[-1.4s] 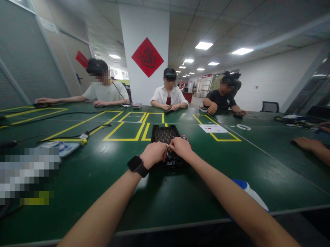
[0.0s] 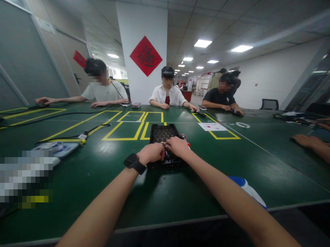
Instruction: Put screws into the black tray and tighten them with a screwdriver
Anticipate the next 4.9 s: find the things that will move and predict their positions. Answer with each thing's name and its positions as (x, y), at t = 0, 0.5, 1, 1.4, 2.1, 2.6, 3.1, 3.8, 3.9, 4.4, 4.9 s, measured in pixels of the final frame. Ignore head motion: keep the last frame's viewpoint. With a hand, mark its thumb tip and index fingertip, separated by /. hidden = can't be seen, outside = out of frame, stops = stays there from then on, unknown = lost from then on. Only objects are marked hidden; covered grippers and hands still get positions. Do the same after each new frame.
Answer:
small wooden brush with metal band: (164, 143) (167, 143) (169, 138) (170, 134) (172, 132) (172, 134) (170, 137) (162, 159) stops
left hand: (160, 158)/(162, 160) (161, 158)/(163, 159) (157, 144)/(159, 144) (165, 151)/(172, 150) (163, 144)/(164, 145) (162, 144)/(162, 142) (160, 143)/(163, 142) (151, 138)/(152, 134) (151, 138)/(152, 134) (152, 140)/(153, 134) (153, 144)/(155, 135)
right hand: (167, 145)/(167, 145) (168, 146)/(169, 145) (171, 146)/(170, 144) (172, 139)/(173, 131) (174, 139)/(173, 133) (173, 141)/(173, 134) (172, 140)/(172, 138) (166, 161)/(164, 158) stops

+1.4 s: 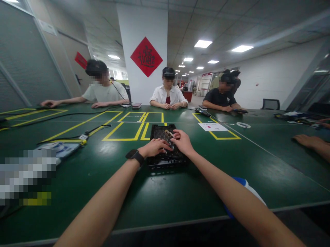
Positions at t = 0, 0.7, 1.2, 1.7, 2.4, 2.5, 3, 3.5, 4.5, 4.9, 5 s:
small wooden brush with metal band: (170, 134) (172, 132) (172, 134) (170, 137) (162, 159) stops
left hand: (165, 150)/(172, 150) (163, 144)/(164, 144) (162, 144)/(162, 141) (160, 143)/(163, 141) (151, 138)/(151, 133) (151, 138)/(151, 133) (152, 140)/(153, 134) stops
right hand: (172, 138)/(173, 130) (173, 138)/(173, 132) (173, 140)/(173, 133) (172, 140)/(172, 138) (166, 160)/(164, 157) (166, 160)/(165, 158) (167, 161)/(165, 159) (166, 162)/(164, 160) (166, 160)/(165, 159) stops

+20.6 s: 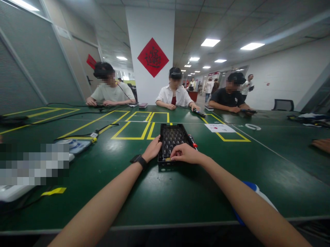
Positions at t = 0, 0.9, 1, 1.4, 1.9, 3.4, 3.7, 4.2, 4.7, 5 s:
right hand: (172, 161)/(171, 159) (173, 161)/(172, 159) (173, 161)/(171, 159) (172, 161)/(172, 159) (173, 161)/(172, 159) (173, 161)/(173, 159) (176, 147)/(175, 147) (175, 144)/(176, 144) (170, 155)/(167, 151) (168, 155)/(166, 152)

